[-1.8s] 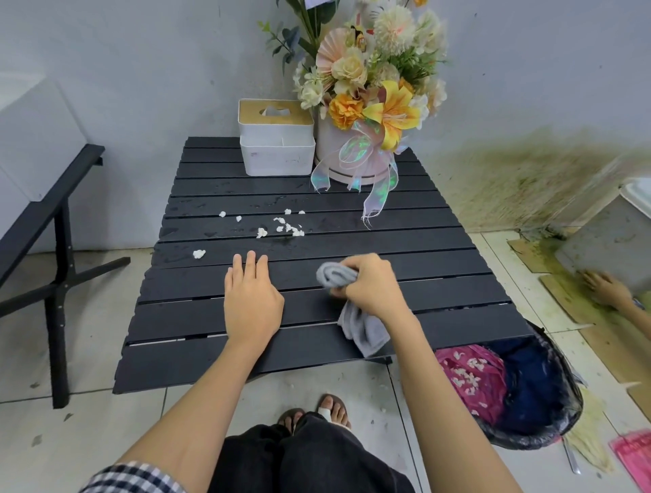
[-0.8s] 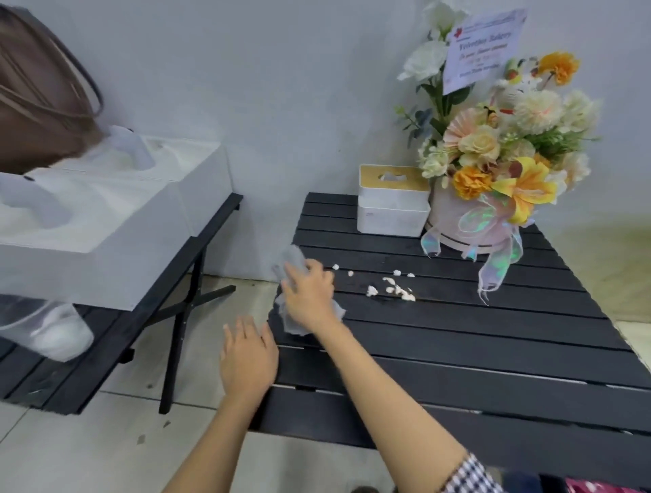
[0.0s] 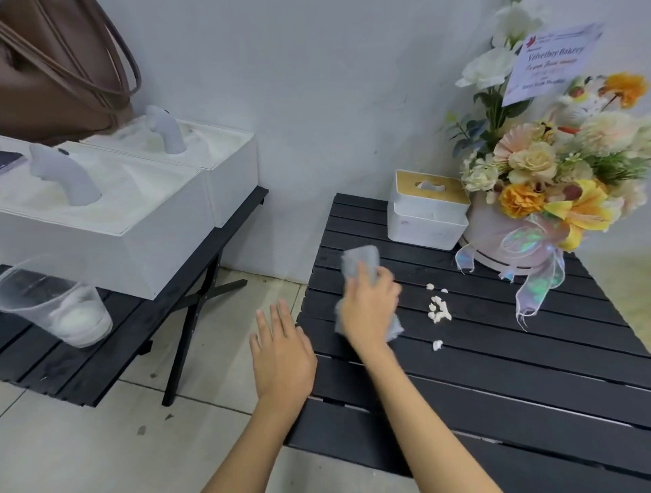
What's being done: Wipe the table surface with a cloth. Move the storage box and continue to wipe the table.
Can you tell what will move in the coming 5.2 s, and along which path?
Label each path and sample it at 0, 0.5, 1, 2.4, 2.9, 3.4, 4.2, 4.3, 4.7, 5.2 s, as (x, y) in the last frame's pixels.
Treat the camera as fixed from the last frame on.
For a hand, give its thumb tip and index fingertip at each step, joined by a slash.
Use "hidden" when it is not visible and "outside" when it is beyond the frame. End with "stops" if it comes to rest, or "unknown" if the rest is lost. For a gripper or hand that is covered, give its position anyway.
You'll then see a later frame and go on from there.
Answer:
gray cleaning cloth: (364, 293) (377, 272) (369, 245) (398, 295) (400, 302) (400, 302) (393, 266) (420, 274) (402, 324) (421, 308)
white storage box with wooden lid: (428, 209) (428, 209) (428, 209) (428, 209) (415, 205) (386, 201) stops
left hand: (299, 331)/(284, 313) (329, 295)/(316, 271) (334, 294)/(324, 271) (331, 291)/(324, 268) (334, 294)/(324, 272) (335, 293)/(323, 277) (335, 293)/(325, 275) (334, 293)/(323, 274) (332, 295)/(322, 279) (341, 299)/(341, 277)
right hand: (353, 294)/(359, 275) (356, 274)/(372, 242) (352, 244)/(348, 215) (398, 264)/(402, 256) (391, 208)/(400, 206) (363, 263)/(380, 240) (374, 281)/(373, 247) (408, 288)/(407, 256) (368, 351)/(372, 314) (395, 315)/(392, 287)

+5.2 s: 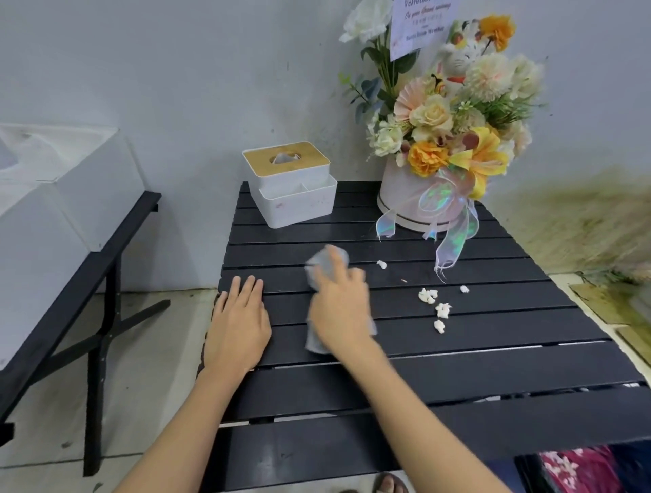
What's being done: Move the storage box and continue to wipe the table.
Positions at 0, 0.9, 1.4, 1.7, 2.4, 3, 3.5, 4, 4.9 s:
gray cleaning cloth: (332, 299) (371, 218) (339, 188) (336, 193) (344, 253) (299, 235) (350, 253) (356, 248) (366, 234)
white storage box with wooden lid: (290, 184) (295, 180) (269, 120) (281, 133) (248, 172) (212, 168) (278, 195) (290, 180) (290, 180)
left hand: (259, 303)/(257, 277) (296, 224)/(301, 187) (266, 166)/(274, 154) (273, 162)/(281, 153) (237, 200)/(248, 189) (210, 200)/(212, 188) (268, 214)/(275, 196) (288, 230)/(277, 192) (289, 256)/(275, 233)
right hand: (321, 305)/(312, 276) (369, 218)/(358, 198) (327, 192)/(327, 178) (323, 202)/(311, 186) (333, 255)/(306, 259) (291, 250)/(276, 226) (342, 257)/(342, 233) (343, 253)/(350, 232) (341, 249)/(351, 216)

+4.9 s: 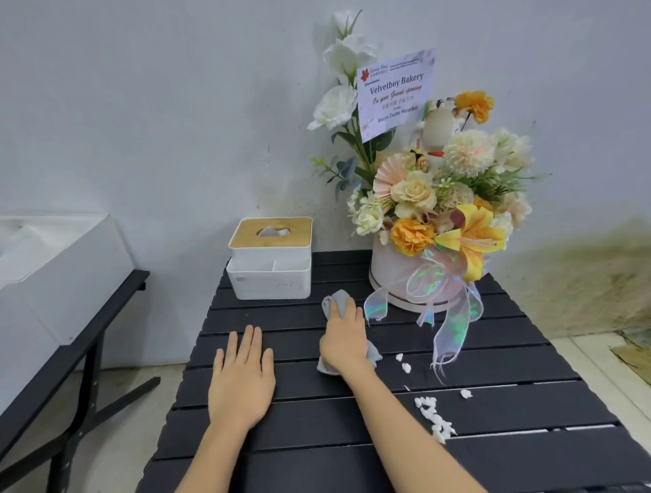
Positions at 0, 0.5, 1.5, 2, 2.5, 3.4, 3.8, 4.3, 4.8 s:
gray cleaning cloth: (343, 332) (352, 345) (393, 357) (351, 366) (315, 388) (475, 454) (414, 393) (491, 397) (486, 475)
left hand: (265, 349)/(252, 321) (264, 349)/(252, 325) (262, 346)/(253, 320) (252, 352)/(250, 322) (253, 352)/(251, 323) (373, 412)/(357, 379) (379, 425)/(360, 402) (384, 425)/(360, 377) (415, 432)/(399, 394)
right hand: (328, 333)/(338, 294) (341, 346)/(344, 300) (385, 356)/(383, 314) (344, 363)/(339, 320) (300, 393)/(308, 335) (467, 459)/(459, 393) (407, 392)/(397, 346) (482, 395)/(483, 347) outside/(466, 433)

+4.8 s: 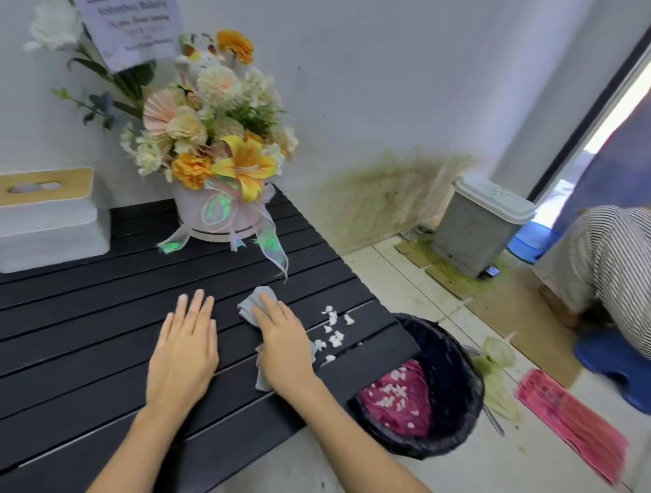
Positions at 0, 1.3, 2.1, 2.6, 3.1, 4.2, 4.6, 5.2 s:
gray cleaning cloth: (273, 335) (432, 328) (325, 285) (394, 318) (402, 332) (384, 317) (266, 331) (390, 324)
left hand: (214, 326)/(205, 306) (267, 322)/(238, 305) (265, 320)/(238, 303) (263, 319)/(238, 300) (262, 320)/(238, 302) (253, 312)/(242, 291) (196, 348)/(206, 319) (234, 330)/(230, 318)
right hand: (271, 348)/(258, 314) (444, 315)/(441, 322) (301, 272)/(311, 252) (384, 310)/(411, 275) (403, 328)/(401, 297) (388, 305)/(384, 280) (223, 337)/(219, 332) (390, 307)/(387, 292)

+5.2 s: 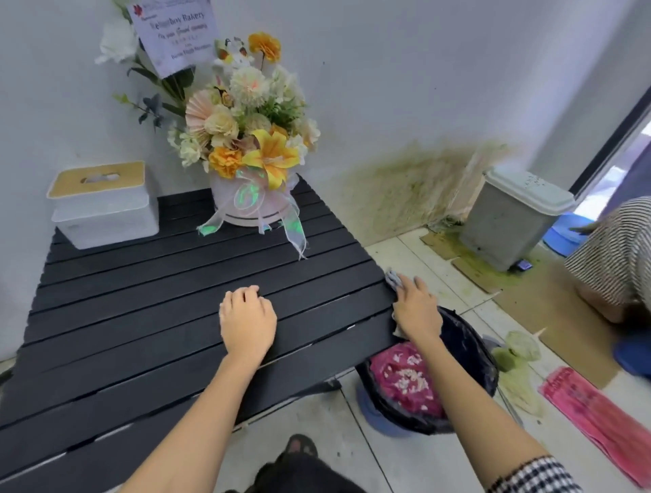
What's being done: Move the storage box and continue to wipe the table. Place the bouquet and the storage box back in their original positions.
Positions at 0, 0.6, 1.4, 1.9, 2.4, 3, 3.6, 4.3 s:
gray cleaning cloth: (401, 303) (455, 310) (427, 286) (447, 304) (433, 310) (351, 295) (350, 289) (350, 289)
left hand: (259, 301)/(256, 291) (495, 294)/(467, 304) (436, 275)/(436, 260) (462, 305)/(448, 281) (442, 296)/(429, 290) (342, 287)/(326, 259) (276, 229)/(266, 206) (243, 154)/(235, 153)
right hand: (402, 288)/(400, 275) (483, 301)/(483, 280) (452, 283)/(456, 267) (473, 299)/(477, 293) (470, 284)/(459, 283) (360, 268)/(366, 244) (305, 206)/(311, 193) (271, 161)/(282, 157)

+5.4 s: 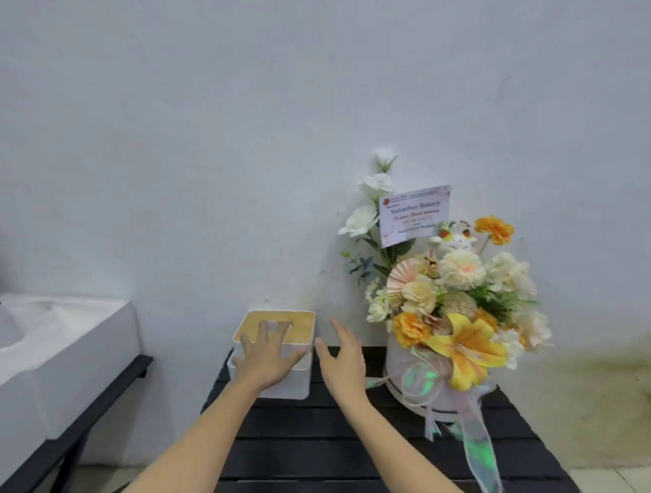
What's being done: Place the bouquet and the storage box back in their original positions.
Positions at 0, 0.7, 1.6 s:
white storage box with wooden lid: (274, 354) (371, 418) outside
left hand: (307, 343)/(290, 319) (332, 385)/(317, 357) (471, 469)/(486, 424)
right hand: (317, 337)/(331, 316) (366, 369)/(364, 354) (550, 453)/(529, 427)

